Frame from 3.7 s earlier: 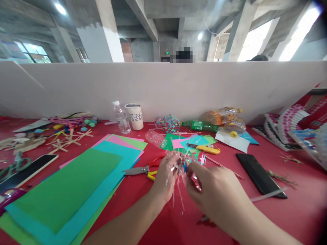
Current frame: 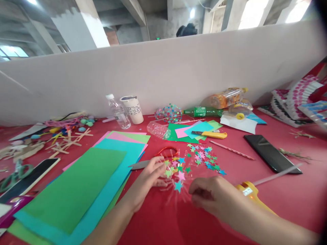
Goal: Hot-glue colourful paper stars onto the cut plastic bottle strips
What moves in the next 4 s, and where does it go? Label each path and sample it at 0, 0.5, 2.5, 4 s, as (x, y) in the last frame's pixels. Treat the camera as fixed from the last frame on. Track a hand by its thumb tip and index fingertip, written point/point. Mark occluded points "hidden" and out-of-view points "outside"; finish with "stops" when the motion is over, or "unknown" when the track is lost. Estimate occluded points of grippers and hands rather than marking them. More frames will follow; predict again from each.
left hand: (165, 162)/(166, 160) (166, 164)/(165, 158) (156, 144)/(158, 150) (160, 155)/(162, 156)
right hand: (200, 198)/(195, 203) (200, 200)/(196, 206) (211, 151)/(214, 152) (213, 141)/(214, 147)

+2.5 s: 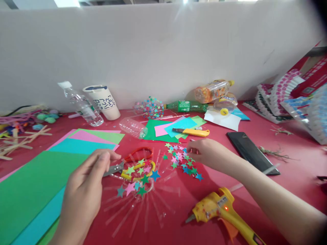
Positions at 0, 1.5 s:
left hand: (110, 152)/(116, 159) (105, 172)/(110, 172)
right hand: (188, 154)/(192, 154) (188, 144)/(189, 152)

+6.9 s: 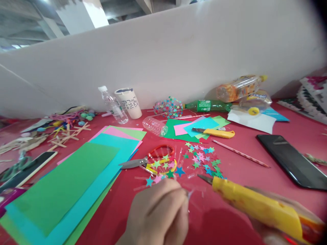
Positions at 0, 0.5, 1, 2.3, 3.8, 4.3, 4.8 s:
clear plastic bottle cut into strips with stars: (165, 175) (165, 175) (165, 175) (162, 176) (172, 172) stops
yellow hot glue gun: hidden (270, 183) (247, 200) (227, 205) stops
small lavender paper star: (190, 195) (159, 161) (182, 195) (191, 182) hidden hidden (181, 181)
left hand: (175, 198)/(187, 199) (154, 167)/(158, 177) (180, 199)/(186, 221) (158, 190)/(171, 186) (165, 183)/(182, 181) (169, 182)/(181, 186) (172, 185)/(180, 182)

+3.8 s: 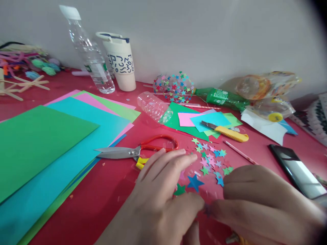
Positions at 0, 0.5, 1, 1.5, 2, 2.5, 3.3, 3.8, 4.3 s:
clear plastic bottle cut into strips with stars: (186, 189) (186, 189) (187, 190) (183, 200) (183, 206) (173, 199) (170, 200) (187, 208) (197, 225)
small lavender paper star: hidden hidden (202, 210) (204, 206) (214, 221) (199, 201) hidden hidden hidden
left hand: (173, 208)/(202, 208) (180, 207)/(202, 219) (186, 212)/(200, 211) (179, 210)/(195, 206) (183, 189)/(190, 192) (185, 194)/(194, 197) (185, 198)/(193, 202) (187, 199)/(197, 205) (183, 193)/(190, 196)

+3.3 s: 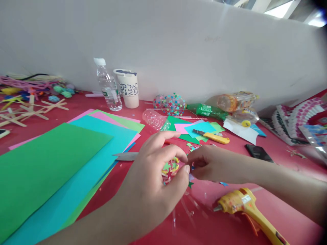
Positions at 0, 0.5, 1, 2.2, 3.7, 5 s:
clear plastic bottle cut into strips with stars: (175, 174) (185, 178) (190, 183) (184, 190) stops
left hand: (182, 164)/(186, 166) (183, 166)/(189, 169) (181, 166)/(186, 169) (181, 154)/(183, 146) (174, 159)/(175, 153) (174, 159)/(174, 153)
right hand: (198, 175)/(194, 180) (200, 172)/(189, 175) (216, 165)/(202, 167) (214, 182)/(201, 179) (209, 190)/(202, 191) (212, 192)/(204, 193)

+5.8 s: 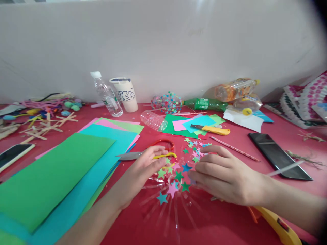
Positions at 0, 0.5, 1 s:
left hand: (164, 155)/(168, 150) (164, 158)/(165, 150) (171, 181)/(175, 163)
right hand: (202, 181)/(193, 180) (206, 188)/(204, 188) (200, 207)/(193, 212)

